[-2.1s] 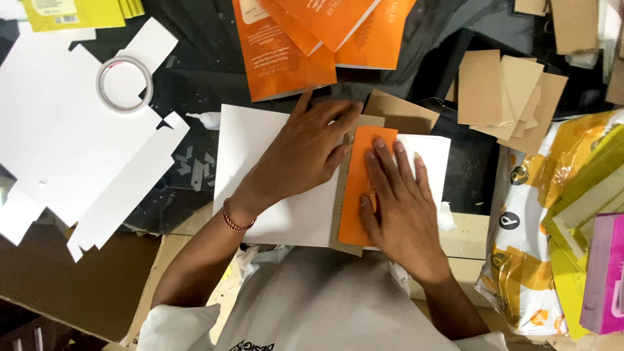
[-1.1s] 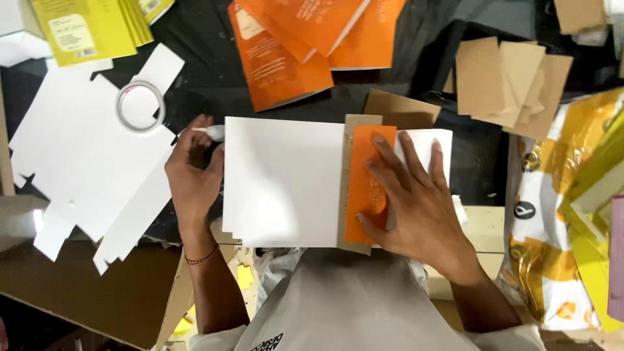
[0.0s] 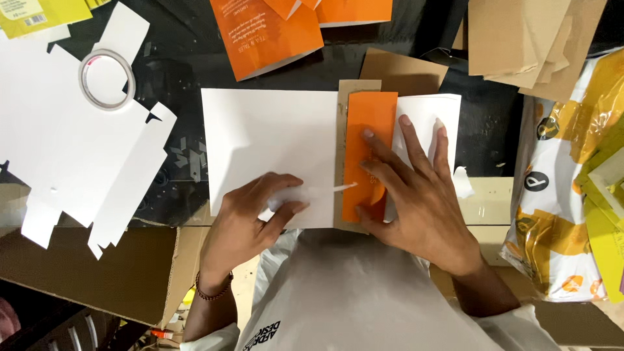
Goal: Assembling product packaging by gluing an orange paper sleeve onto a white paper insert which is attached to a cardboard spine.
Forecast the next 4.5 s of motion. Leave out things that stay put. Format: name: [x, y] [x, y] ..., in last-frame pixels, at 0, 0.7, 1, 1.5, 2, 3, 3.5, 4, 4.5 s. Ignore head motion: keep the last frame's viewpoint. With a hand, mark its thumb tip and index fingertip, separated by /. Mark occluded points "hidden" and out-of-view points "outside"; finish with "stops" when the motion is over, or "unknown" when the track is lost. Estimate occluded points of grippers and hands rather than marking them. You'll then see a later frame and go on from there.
small white glue bottle: [297, 196] [296, 214] [296, 214] [298, 214] [299, 194] [307, 144] [306, 116] [307, 94] [145, 68]
left hand: [303, 206]/[296, 185] [314, 210]/[304, 205] [314, 210]/[304, 206] [313, 210]/[306, 208] [317, 190]/[307, 185] [315, 134]/[312, 128] [314, 106]/[311, 98] [322, 81]/[316, 76] [148, 88]/[134, 65]

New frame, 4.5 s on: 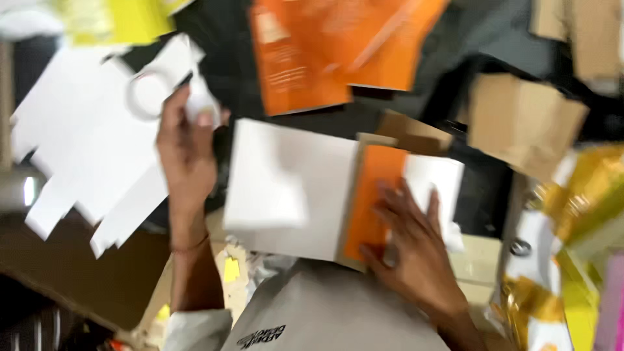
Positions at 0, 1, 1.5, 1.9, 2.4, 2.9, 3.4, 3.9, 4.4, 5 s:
small white glue bottle: [200, 96] [212, 130] stops
orange printed paper sleeve with white inside: [312, 192] [309, 193] [307, 195] [340, 201] [353, 202] stops
left hand: [202, 114]/[194, 93] [215, 180]/[222, 181] [218, 210]/[236, 165] [276, 236]/[294, 166] [366, 218]/[375, 179] [361, 210]/[370, 179] [357, 215]/[366, 179] stops
right hand: [362, 245]/[374, 210] [355, 248]/[375, 202] [357, 246]/[379, 196] [360, 245]/[381, 195] [364, 248]/[384, 195] [368, 239]/[384, 196] [377, 233]/[383, 198] [382, 221]/[383, 203] [383, 218]/[385, 201] [377, 222]/[384, 185]

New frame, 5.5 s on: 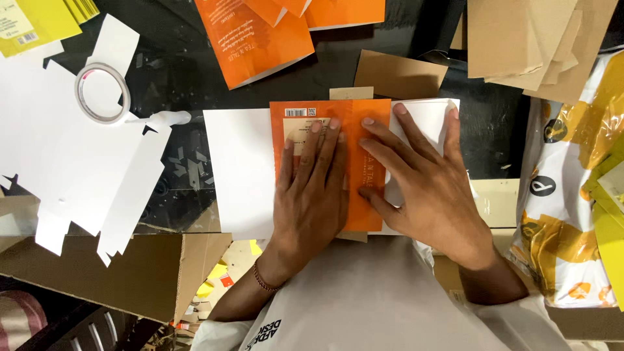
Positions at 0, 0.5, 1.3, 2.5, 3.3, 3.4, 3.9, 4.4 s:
orange printed paper sleeve with white inside: [330, 167] [330, 164] [327, 163] [328, 163] [329, 160] [329, 156] [326, 164] outside
left hand: [345, 173]/[345, 135] [339, 214]/[347, 187] [348, 216]/[349, 185] [351, 207]/[351, 174] [350, 266]/[336, 270] [306, 215]/[299, 235] [320, 141]/[296, 116] outside
right hand: [365, 183]/[364, 144] [364, 185]/[365, 142] [365, 193]/[368, 145] [367, 194]/[371, 137] [362, 196]/[368, 152] [366, 191]/[374, 182] [355, 238]/[356, 241] [363, 240]/[360, 250]

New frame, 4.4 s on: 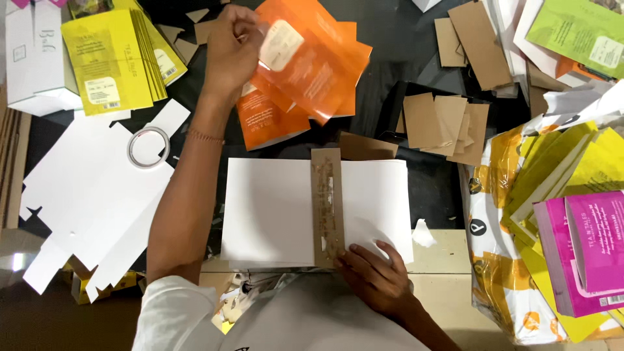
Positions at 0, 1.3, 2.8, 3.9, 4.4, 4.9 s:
orange printed paper sleeve with white inside: [317, 212] [317, 212] [314, 215] [297, 212] stops
long brown cardboard strip: [328, 208] [330, 207] [329, 209] [327, 210] [341, 214] [343, 217]
left hand: [254, 29]/[258, 24] [348, 223]/[333, 175] [346, 227]/[330, 177] [337, 221]/[328, 179] [333, 218]/[336, 182] [322, 224]/[330, 191]
right hand: [342, 262]/[339, 268] [377, 197]/[403, 160] [397, 197]/[411, 216] [347, 220]/[346, 181] [344, 219]/[349, 179] [337, 216]/[343, 182]

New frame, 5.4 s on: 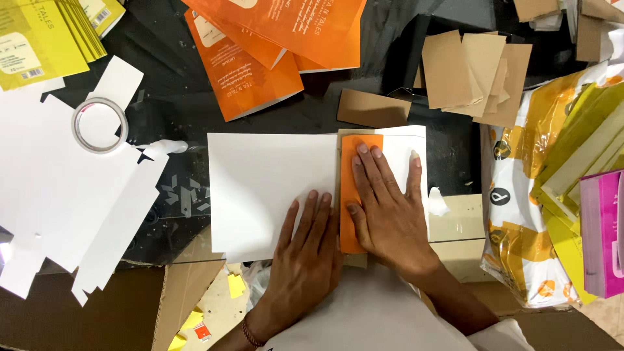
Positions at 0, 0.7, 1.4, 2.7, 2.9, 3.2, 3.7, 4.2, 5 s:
small white glue bottle: [170, 146] [170, 146] [170, 146] [161, 157] [211, 194] [310, 220] [304, 239] stops
left hand: [337, 242]/[336, 207] [334, 237]/[337, 215] [345, 201]/[355, 164] [157, 155]/[163, 147] [204, 192]/[225, 191] [309, 232]/[306, 212] [323, 237]/[312, 231] [324, 235]/[313, 237] [326, 234]/[313, 237]
right hand: [349, 200]/[355, 156] [350, 200]/[354, 156] [351, 206]/[355, 159] [360, 232]/[361, 190] [362, 230]/[360, 204] [364, 234]/[359, 218] [357, 238]/[358, 217] [357, 236]/[364, 218] [355, 236]/[364, 214]

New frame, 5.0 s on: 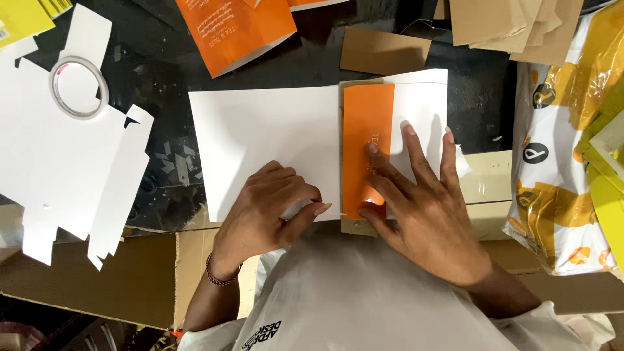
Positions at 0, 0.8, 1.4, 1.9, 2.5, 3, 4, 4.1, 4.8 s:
small white glue bottle: [302, 210] [300, 182] [301, 157] [300, 135] [304, 112] [190, 92] [165, 131] stops
left hand: [327, 203]/[312, 206] [324, 169]/[312, 175] [319, 136]/[310, 142] [318, 115]/[312, 120] [321, 90]/[313, 93] [179, 101]/[172, 70] [123, 169]/[113, 173] [142, 189]/[158, 184] [198, 187]/[197, 207]
right hand: [362, 202]/[371, 178] [365, 202]/[372, 181] [364, 201]/[373, 176] [366, 203]/[375, 176] [360, 213]/[374, 133] [367, 192]/[369, 127] [376, 181]/[371, 136] [374, 181]/[369, 136] [370, 174]/[372, 128]

